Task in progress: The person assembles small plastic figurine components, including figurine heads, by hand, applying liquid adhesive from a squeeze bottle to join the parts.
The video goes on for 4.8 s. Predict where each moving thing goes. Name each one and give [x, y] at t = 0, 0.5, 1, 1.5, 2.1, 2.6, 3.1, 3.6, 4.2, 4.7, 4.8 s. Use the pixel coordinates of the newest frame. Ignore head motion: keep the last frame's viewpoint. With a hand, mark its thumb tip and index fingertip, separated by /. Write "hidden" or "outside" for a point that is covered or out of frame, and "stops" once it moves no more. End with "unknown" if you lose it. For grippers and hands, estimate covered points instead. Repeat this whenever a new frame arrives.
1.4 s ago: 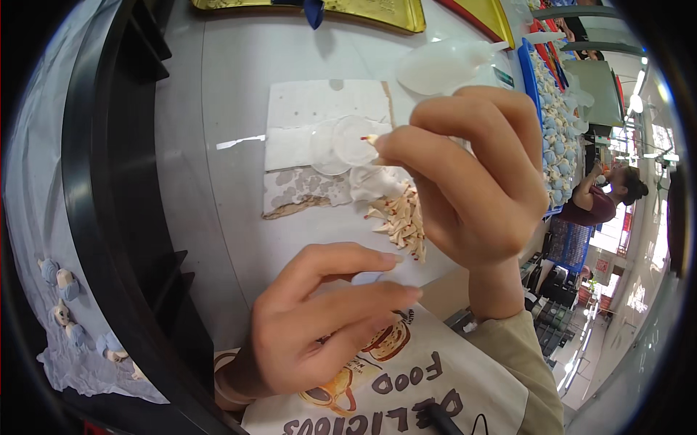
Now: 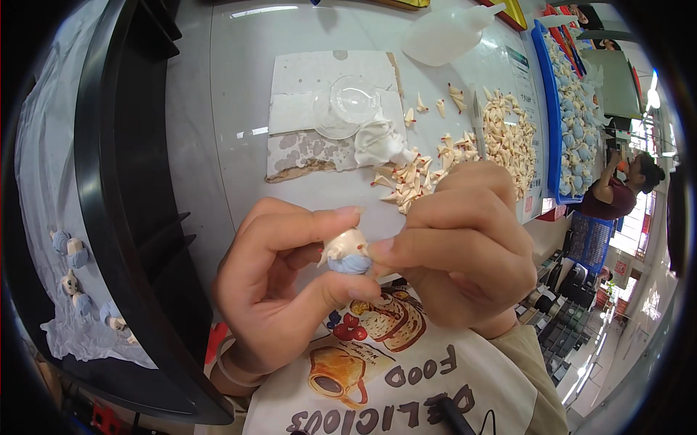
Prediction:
blue and cream figurine head: [347, 253] [371, 244] [580, 152] [585, 144] hidden hidden hidden hidden hidden hidden hidden
left hand: [379, 315]/[330, 218] [378, 301]/[309, 179] [364, 280]/[337, 201] [340, 255]/[345, 220] [335, 243]/[353, 224] [363, 241]/[386, 220] [370, 242]/[389, 224] [374, 244]/[390, 229] [392, 326]/[409, 311] [90, 238]/[71, 177] [117, 231]/[105, 158]
right hand: [385, 252]/[387, 248] [366, 284]/[353, 257] [573, 161]/[584, 142] [581, 146]/[589, 136] [588, 136]/[588, 124] [585, 143]/[589, 133] [584, 140]/[589, 132] [580, 141]/[585, 131] [594, 141]/[604, 132] [565, 87]/[572, 74] [556, 77]/[560, 65]

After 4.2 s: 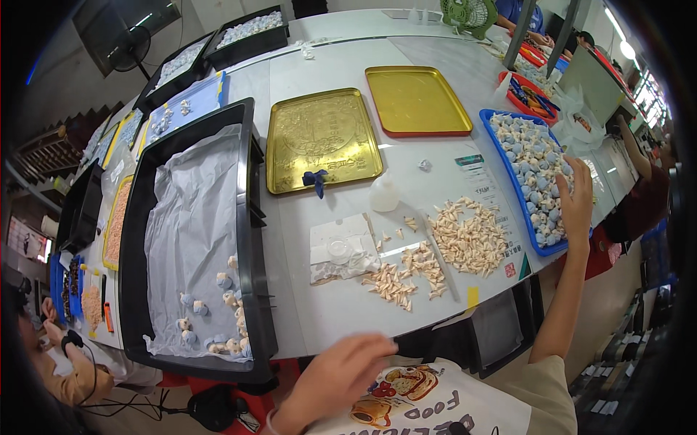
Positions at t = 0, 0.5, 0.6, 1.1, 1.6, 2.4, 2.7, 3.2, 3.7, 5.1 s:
left hand: [377, 366]/[386, 355] [218, 300]/[212, 273] [230, 304]/[228, 271] [241, 318]/[244, 290] [242, 317]/[241, 324] [233, 341]/[240, 329] [214, 342]/[223, 323] [209, 337]/[215, 331] [218, 337]/[224, 327] [223, 347]/[230, 335]
right hand: [559, 173]/[566, 156] [484, 164]/[484, 149] [475, 162]/[474, 149] [459, 172]/[458, 165] [461, 178]/[458, 169] [459, 185]/[458, 178] [457, 186]/[456, 180] [452, 187]/[451, 181] [450, 188]/[449, 183] [451, 190]/[451, 188]

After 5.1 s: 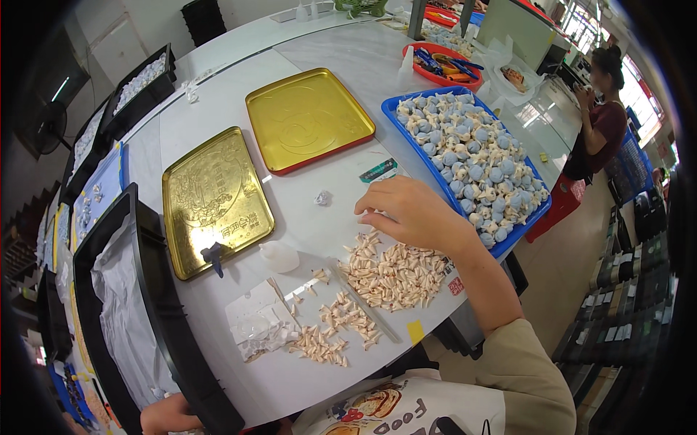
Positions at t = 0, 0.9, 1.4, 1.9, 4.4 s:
left hand: [207, 419]/[211, 404] [214, 421]/[216, 404] [219, 422]/[224, 408] stops

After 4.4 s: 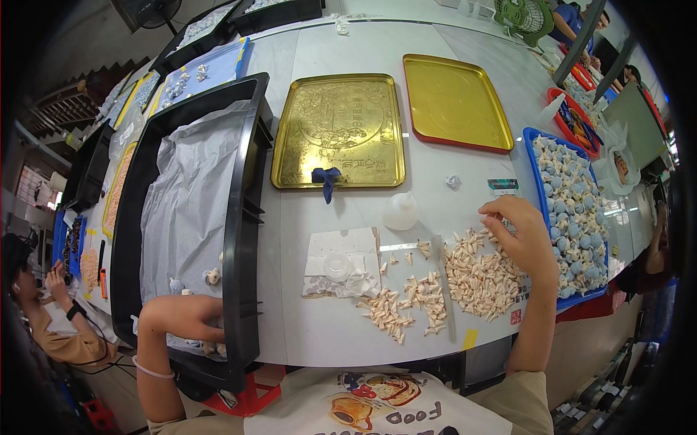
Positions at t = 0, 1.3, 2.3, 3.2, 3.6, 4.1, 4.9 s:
left hand: [229, 341]/[238, 327] [234, 338]/[243, 321] [232, 334]/[240, 319] [230, 334]/[241, 318] [231, 333]/[241, 318] [234, 325]/[243, 311] [238, 321]/[242, 296]

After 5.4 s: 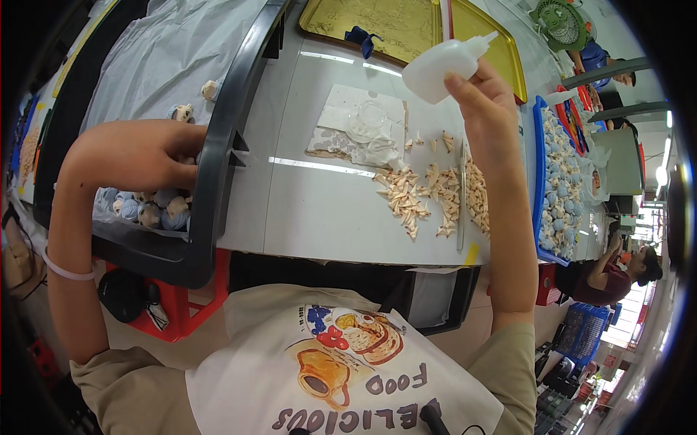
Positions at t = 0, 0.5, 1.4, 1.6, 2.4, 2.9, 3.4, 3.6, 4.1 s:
translucent plastic squeeze bottle: [441, 71] [462, 86] [444, 100] [443, 102] [449, 112] [449, 114] [453, 106] [456, 103] [448, 110]
left hand: [205, 182]/[209, 159] [186, 192]/[198, 175] [153, 217]/[164, 189] [152, 214]/[163, 186] [156, 214]/[162, 189] [154, 214]/[159, 189] [156, 213]/[160, 191] [160, 211]/[164, 192] [162, 207]/[166, 190]
right hand: [450, 76]/[438, 54] [488, 68]/[440, 67] [447, 102]/[438, 89] [443, 110]/[441, 94] [440, 125]/[448, 96] [437, 126]/[450, 96] [450, 111]/[449, 90] [454, 107]/[449, 89] [437, 117]/[444, 94]

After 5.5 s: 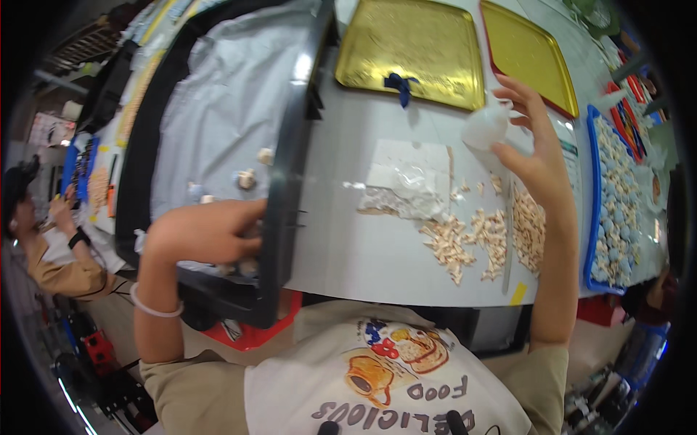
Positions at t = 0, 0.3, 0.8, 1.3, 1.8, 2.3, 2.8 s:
left hand: [255, 246]/[266, 222] [253, 205]/[260, 175] [255, 210]/[260, 189] [228, 202]/[232, 175] [195, 181]/[192, 168] [201, 194]/[203, 184] [209, 225]/[219, 192]
right hand: [502, 145]/[502, 85] [538, 127]/[548, 74] [548, 115]/[554, 87] [539, 113]/[546, 91] [525, 103]/[529, 85] [521, 105]/[523, 87] [504, 109]/[509, 94]

